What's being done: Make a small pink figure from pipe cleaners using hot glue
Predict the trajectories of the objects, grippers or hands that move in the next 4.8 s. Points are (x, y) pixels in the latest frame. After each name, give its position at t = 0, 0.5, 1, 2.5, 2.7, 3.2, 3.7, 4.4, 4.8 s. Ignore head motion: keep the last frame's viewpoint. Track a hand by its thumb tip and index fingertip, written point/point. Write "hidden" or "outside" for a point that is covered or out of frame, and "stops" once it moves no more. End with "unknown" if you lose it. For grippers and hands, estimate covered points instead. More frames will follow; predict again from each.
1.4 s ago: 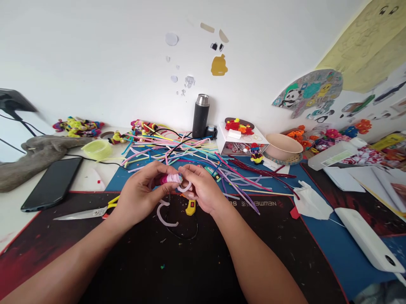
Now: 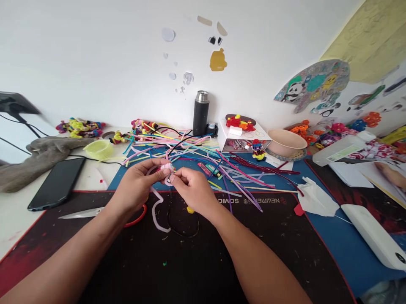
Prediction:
pink pipe cleaner figure: (167, 170) (169, 171) (167, 170) (175, 175) (175, 175) (172, 170) (173, 172) (172, 171) (168, 169)
left hand: (174, 169)/(170, 165) (178, 170)/(172, 166) (176, 167)/(171, 165) (179, 174)/(182, 170) (179, 172)/(179, 170) (175, 168)/(174, 165) (172, 166)/(176, 165) (178, 171)/(176, 165) (170, 169)/(171, 162)
right hand: (170, 177)/(168, 183) (170, 179)/(169, 185) (165, 184)/(168, 182) (179, 169)/(179, 184) (176, 170)/(176, 185) (174, 168)/(177, 178) (173, 172)/(176, 176) (172, 172)/(181, 175) (167, 175)/(173, 177)

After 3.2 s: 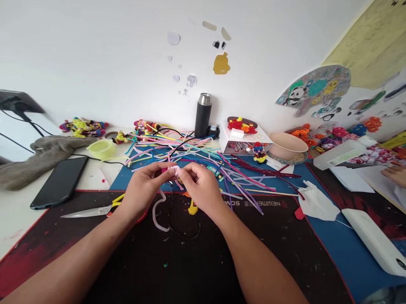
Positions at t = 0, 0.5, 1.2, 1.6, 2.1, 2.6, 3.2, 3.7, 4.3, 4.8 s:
left hand: (178, 169)/(177, 166) (176, 167)/(178, 166) (181, 172)/(178, 166) (173, 170)/(174, 163) (169, 172)/(178, 166) (179, 170)/(177, 166) (181, 172)/(180, 168) (179, 169)/(178, 168) (174, 166)/(174, 166) (179, 171)/(178, 168)
right hand: (177, 170)/(179, 179) (176, 173)/(179, 177) (175, 173)/(183, 176) (170, 176)/(176, 178) (169, 175)/(176, 177) (173, 171)/(178, 178) (178, 169)/(184, 177) (181, 169)/(184, 176) (175, 170)/(181, 176) (176, 172)/(180, 175)

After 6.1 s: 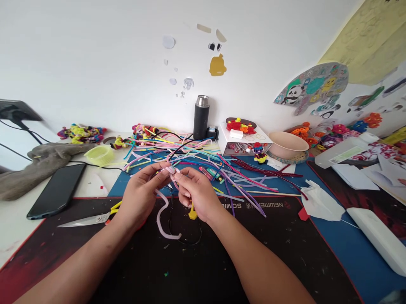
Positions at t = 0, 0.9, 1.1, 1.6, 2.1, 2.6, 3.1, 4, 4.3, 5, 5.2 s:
left hand: (172, 169)/(170, 165) (172, 168)/(172, 163) (168, 167)/(169, 162) (172, 170)/(171, 165) (175, 171)/(175, 165) (175, 170)/(174, 171) (175, 172)/(173, 171) (172, 170)/(177, 171) (171, 171)/(176, 171) (178, 178)/(176, 176) (179, 177)/(171, 179)
right hand: (173, 173)/(179, 180) (168, 181)/(172, 190) (167, 176)/(172, 185) (174, 171)/(178, 183) (174, 168)/(179, 182) (170, 174)/(178, 184) (168, 175)/(176, 183) (173, 172)/(175, 183) (176, 172)/(179, 184) (169, 175)/(176, 188) (169, 176)/(175, 188)

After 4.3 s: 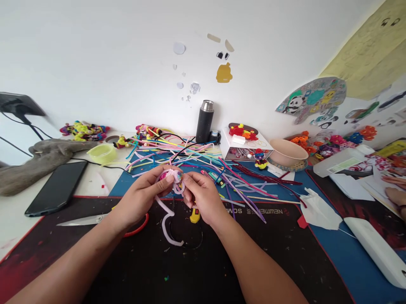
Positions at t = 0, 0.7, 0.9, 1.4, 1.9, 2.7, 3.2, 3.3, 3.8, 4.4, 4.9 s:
left hand: (177, 174)/(181, 173) (184, 180)/(181, 179) (185, 180)/(176, 181) (183, 175)/(175, 178) (182, 177)/(175, 179) (184, 178)/(175, 181) (172, 169)/(169, 175) (173, 170)/(169, 176) (173, 170)/(171, 175) (177, 178)/(172, 175) (174, 179)/(174, 180)
right hand: (181, 174)/(183, 187) (174, 177)/(179, 190) (174, 178)/(179, 191) (174, 179)/(176, 187) (175, 181)/(179, 188) (173, 181)/(181, 189) (174, 181)/(177, 188) (175, 180)/(178, 187) (176, 181)/(180, 188) (181, 177)/(185, 184) (177, 182)/(176, 188)

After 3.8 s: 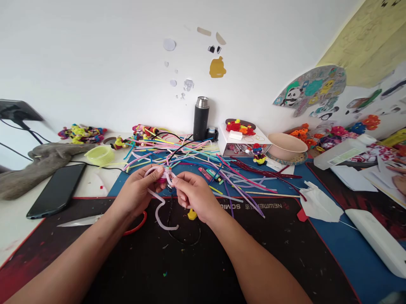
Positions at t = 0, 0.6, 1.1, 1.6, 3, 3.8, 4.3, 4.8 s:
left hand: (167, 168)/(166, 173) (172, 176)/(168, 173) (170, 177)/(170, 178) (172, 173)/(166, 171) (172, 177)/(173, 175) (168, 179)/(172, 173) (172, 180)/(172, 177) (176, 178)/(167, 172)
right hand: (170, 178)/(176, 185) (176, 175)/(181, 181) (173, 180)/(172, 186) (169, 185)/(164, 180) (174, 178)/(174, 182) (169, 184)/(171, 187) (172, 178)/(175, 183) (175, 173)/(180, 180)

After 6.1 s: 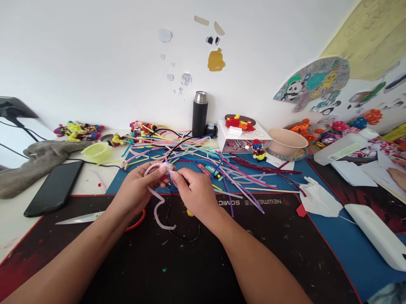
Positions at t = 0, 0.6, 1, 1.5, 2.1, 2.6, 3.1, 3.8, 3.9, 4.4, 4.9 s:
pink pipe cleaner figure: (166, 169) (167, 170) (164, 168) (169, 172) (172, 172) (174, 173) (175, 172) (168, 175) (168, 175) (154, 194) (168, 177)
left hand: (169, 168)/(168, 168) (173, 167)/(169, 166) (169, 166)/(166, 163) (177, 174)/(174, 167) (175, 175)/(174, 164) (178, 177)/(174, 175) (168, 171)/(168, 170) (149, 164)/(153, 175) (150, 167)/(155, 173) (155, 161)/(158, 169) (142, 155)/(144, 146)
right hand: (173, 172)/(174, 185) (172, 176)/(173, 189) (168, 181)/(166, 186) (170, 174)/(172, 174) (172, 169)/(175, 175) (172, 169)/(181, 176) (173, 168)/(182, 173) (169, 172)/(175, 173) (168, 173)/(173, 174) (151, 194)/(155, 190) (166, 176)/(169, 177)

